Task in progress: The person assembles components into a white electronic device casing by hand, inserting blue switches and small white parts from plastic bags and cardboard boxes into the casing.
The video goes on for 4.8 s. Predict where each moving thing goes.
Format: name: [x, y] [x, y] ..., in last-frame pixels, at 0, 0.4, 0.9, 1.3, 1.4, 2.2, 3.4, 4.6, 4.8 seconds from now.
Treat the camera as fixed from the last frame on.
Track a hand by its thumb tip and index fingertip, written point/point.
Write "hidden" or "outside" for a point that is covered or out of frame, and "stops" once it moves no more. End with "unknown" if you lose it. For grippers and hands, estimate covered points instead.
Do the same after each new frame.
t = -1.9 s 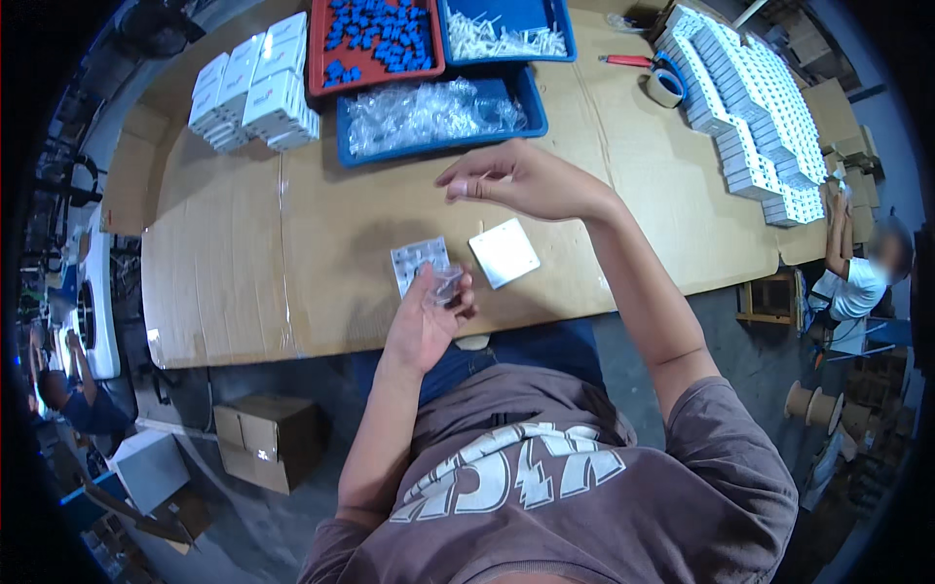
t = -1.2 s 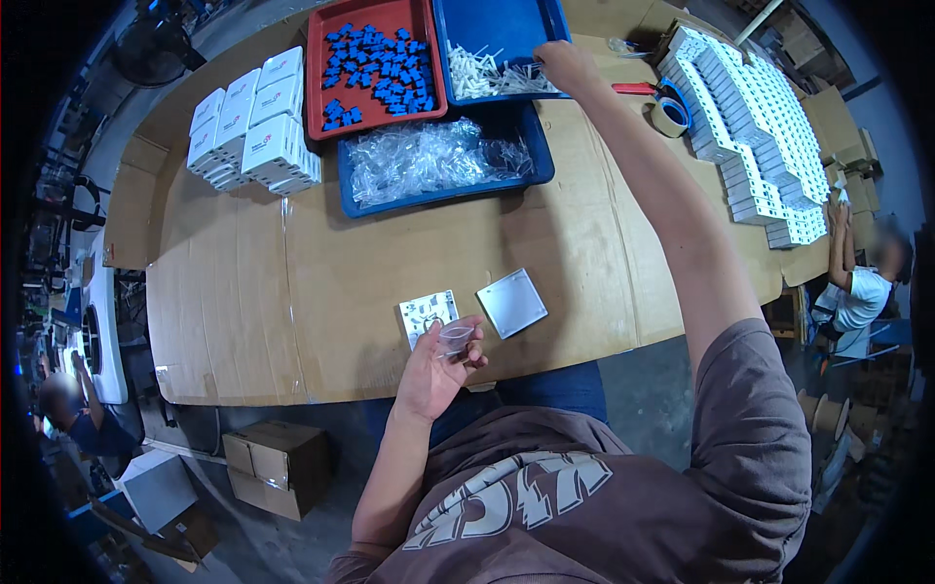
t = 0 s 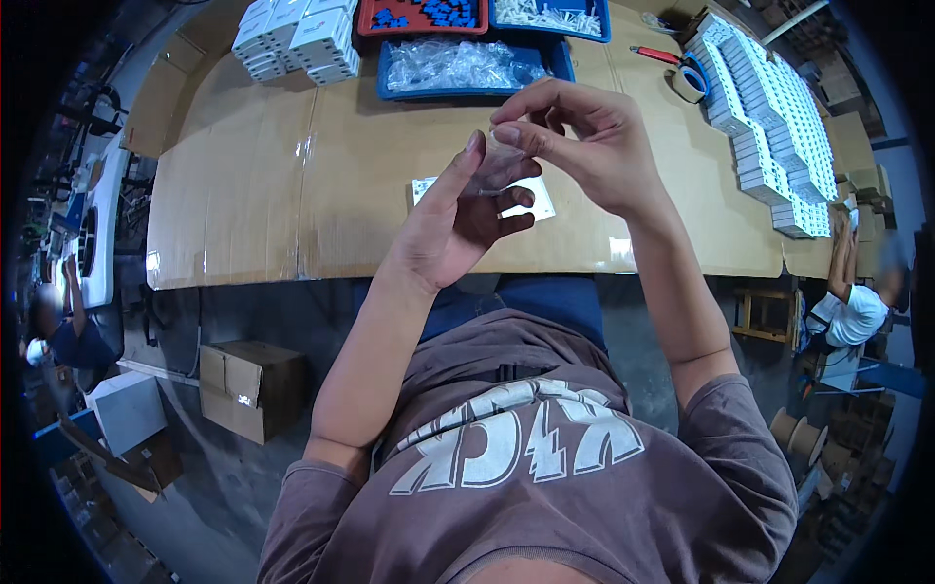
small clear plastic bag: [497, 161] [492, 176] [488, 178] [497, 191] [497, 182] [469, 217] [462, 167] [452, 191] [455, 203]
small metal screw: hidden hidden hidden hidden hidden [585, 23] [491, 94] hidden hidden
left hand: [461, 135]/[517, 145] [462, 146]/[515, 154] [463, 143]/[516, 148] [471, 157]/[515, 164] [471, 152]/[515, 160] [446, 188]/[493, 206] [423, 141]/[486, 147] [431, 167]/[466, 164] [435, 185]/[469, 185]
right hand: [507, 132]/[500, 124] [509, 156]/[497, 138] [498, 160]/[494, 149] [499, 165]/[493, 180] [507, 158]/[500, 168] [584, 21]/[585, 19] [500, 92]/[489, 84] [443, 182]/[443, 184] [451, 188]/[461, 196]

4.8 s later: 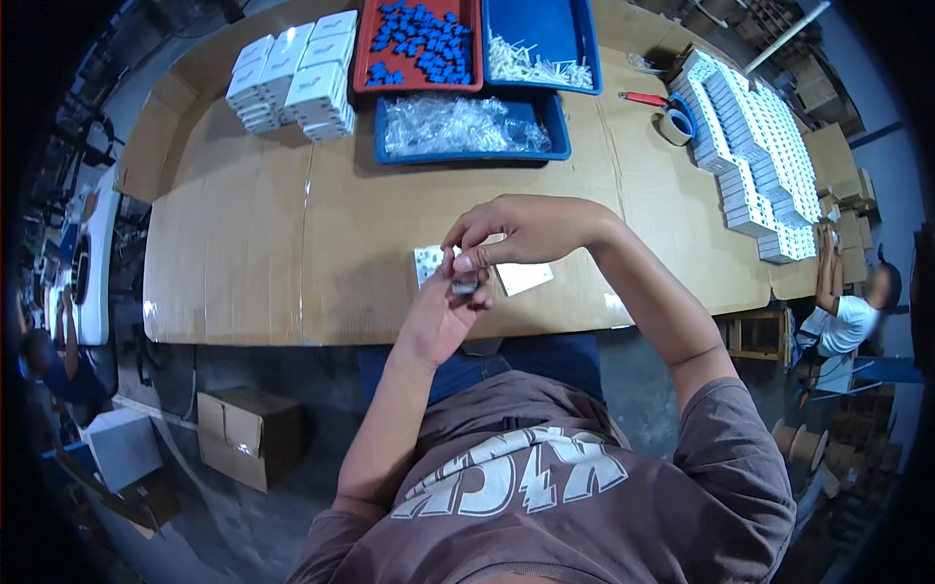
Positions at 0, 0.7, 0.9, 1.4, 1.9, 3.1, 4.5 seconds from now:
small clear plastic bag: [463, 277] [472, 267] [462, 264] [467, 248] [476, 269] [474, 273] [469, 263]
white plastic wall plug: hidden [516, 54] [519, 46] [492, 191] [474, 261] hidden hidden
left hand: [441, 256]/[474, 255] [444, 254]/[487, 257] [430, 251]/[474, 253] [427, 226]/[483, 232] [446, 243]/[485, 244] [448, 243]/[482, 240] [436, 244]/[479, 247]
right hand: [462, 269]/[469, 271] [519, 59]/[521, 52] [526, 55]/[528, 50] [508, 186]/[499, 173] [498, 258]/[487, 243] [473, 267]/[462, 266] [565, 58]/[564, 38]

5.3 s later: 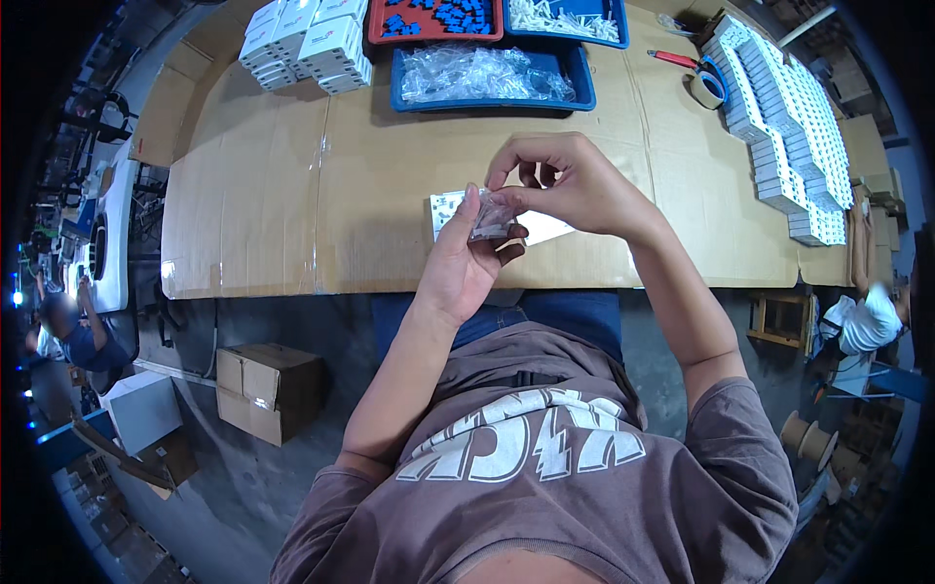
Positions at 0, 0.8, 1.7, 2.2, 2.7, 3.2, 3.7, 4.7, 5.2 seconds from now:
small clear plastic bag: [492, 216] [505, 213] [489, 212] [485, 215] [486, 217] [466, 221] [471, 222] [465, 217] [460, 221]
left hand: [460, 191]/[501, 194] [499, 211]/[512, 205] [470, 206]/[472, 198] [472, 208]/[470, 202] [484, 213]/[481, 209] [431, 213]/[448, 211] [456, 230]/[457, 218] [457, 228]/[457, 212] [448, 229]/[444, 222]
right hand: [500, 197]/[500, 186] [528, 217]/[529, 195] [503, 204]/[500, 196] [498, 206]/[497, 204] [497, 212]/[495, 208] [489, 228]/[492, 220] [487, 227]/[487, 206] [481, 222]/[474, 206] [479, 227]/[476, 219]

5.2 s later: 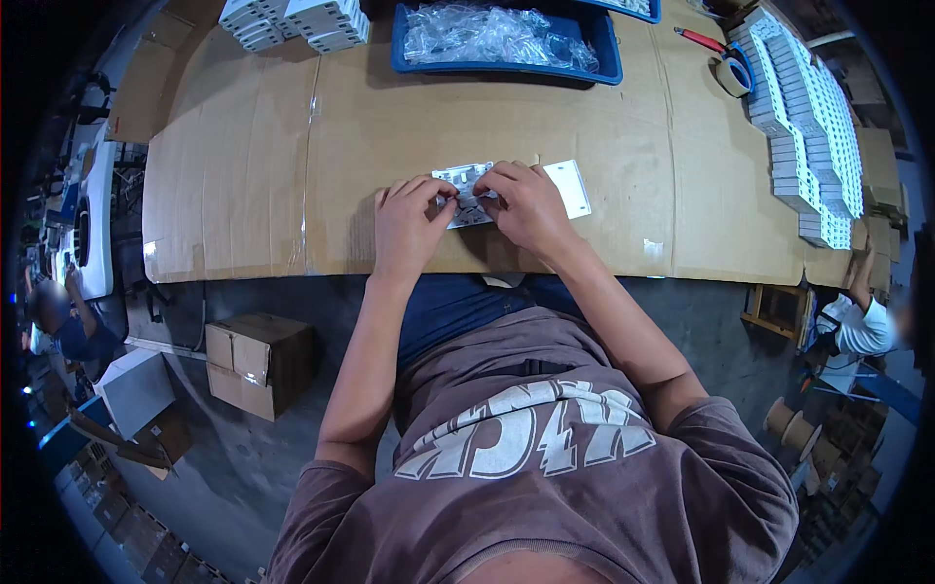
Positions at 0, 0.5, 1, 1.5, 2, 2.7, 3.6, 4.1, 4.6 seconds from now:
blue plastic connector: hidden hidden hidden hidden hidden outside outside [473, 149] [463, 168]
left hand: [453, 204]/[450, 196] [456, 206]/[450, 199] [461, 226]/[454, 209] [466, 234]/[454, 206] [468, 242]/[452, 197] [486, 244]/[450, 175] [484, 249]/[445, 178] [482, 230]/[440, 158] [478, 232]/[433, 154]
right hand: [488, 203]/[485, 194] [493, 203]/[490, 196] [495, 205]/[494, 201] [494, 202]/[493, 200] [504, 206]/[497, 196] outside outside [481, 134]/[468, 127] [468, 184]/[460, 150]

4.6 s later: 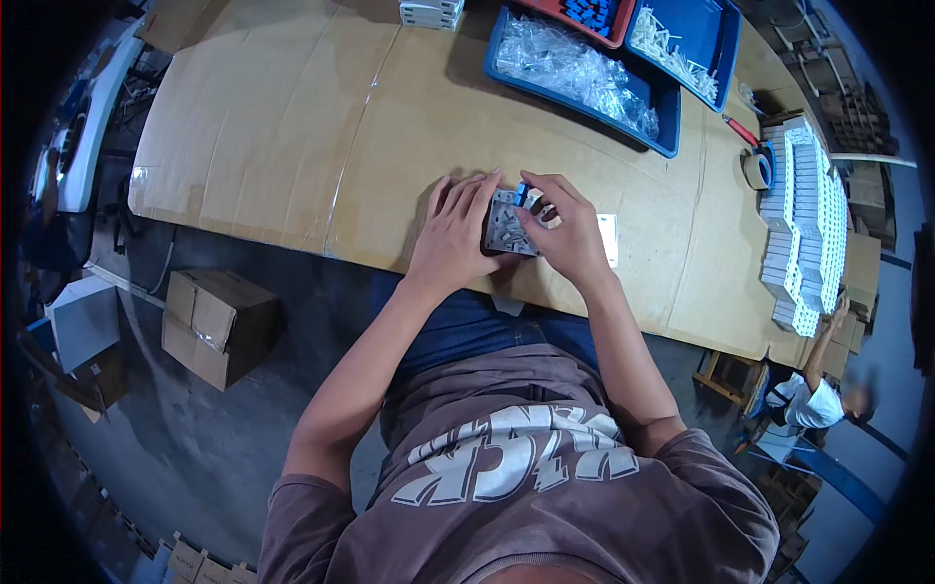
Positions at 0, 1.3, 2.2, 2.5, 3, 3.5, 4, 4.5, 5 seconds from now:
small clear plastic bag: [507, 226] [507, 226] [507, 226] [520, 222] [533, 229] [546, 255] [554, 262] [556, 264] [541, 263]
white square casing base: [511, 223] [511, 223] [511, 223] [519, 219] [533, 231] [543, 258] [551, 265] [555, 268] [540, 265]
white square casing lid: [595, 239] [595, 239] [595, 244] [591, 239] [649, 248] [643, 246] [648, 244] [648, 239] [648, 231]
blue plastic connector: [520, 194] [503, 203] [499, 197] [496, 195] [563, 215] [578, 248] [586, 264] [585, 264] [566, 281]
left hand: [512, 259]/[497, 172] [511, 258]/[493, 173] [512, 253]/[496, 185] [513, 254]/[489, 184] [477, 202]/[538, 180] [535, 261]/[561, 224] [538, 279]/[558, 239] [507, 248]/[559, 231] [477, 217]/[559, 217]
right hand: [522, 212]/[523, 176] [512, 218]/[508, 200] [607, 241]/[631, 230] [598, 250]/[616, 244] [659, 242]/[666, 230] [645, 243]/[654, 222] [671, 239]/[653, 205] [692, 238]/[658, 193] [682, 231]/[668, 194]

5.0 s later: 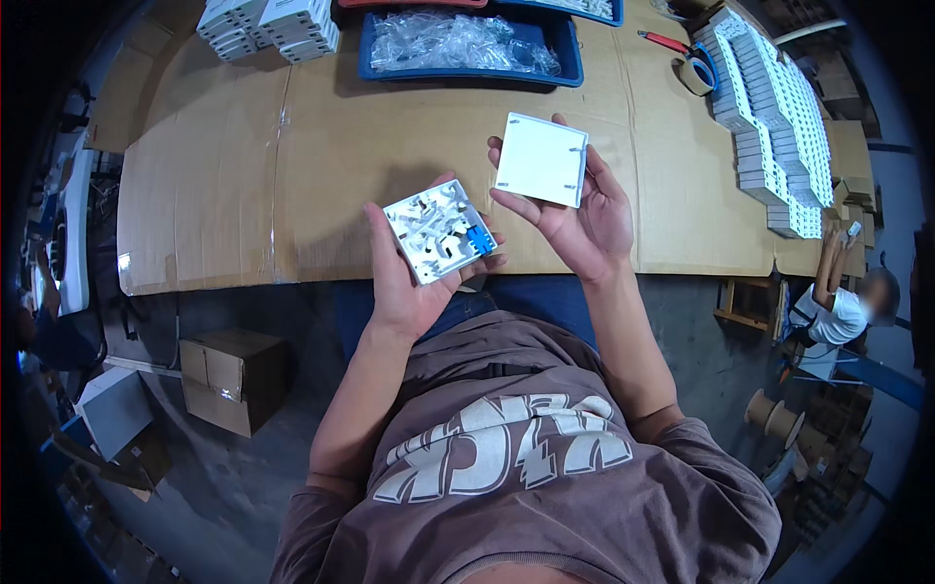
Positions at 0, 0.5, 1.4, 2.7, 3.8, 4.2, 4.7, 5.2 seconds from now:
small clear plastic bag: [434, 228] [452, 223] [467, 203] [479, 194] hidden hidden hidden hidden
white square casing base: [438, 231] [453, 229] [475, 206] [483, 194] [451, 206] [452, 195] [467, 227] [470, 247]
white square casing lid: [542, 159] [545, 181] [460, 170] [448, 185] [449, 199] [458, 204] [467, 203] [471, 227]
blue plastic connector: [481, 239] [489, 246] [514, 223] [521, 212] hidden hidden hidden hidden
left hand: [365, 206]/[454, 180] [387, 194]/[465, 178] [408, 171]/[484, 161] [420, 166]/[478, 146] [399, 170]/[449, 162] [436, 207]/[439, 196] [459, 250]/[442, 200] [461, 266]/[451, 218]
right hand: [592, 149]/[557, 115] [587, 167]/[537, 130] [479, 177]/[450, 152] [477, 182]/[448, 162] [469, 234]/[442, 178] [484, 218]/[472, 196] [484, 247]/[485, 190] [485, 268]/[480, 214]

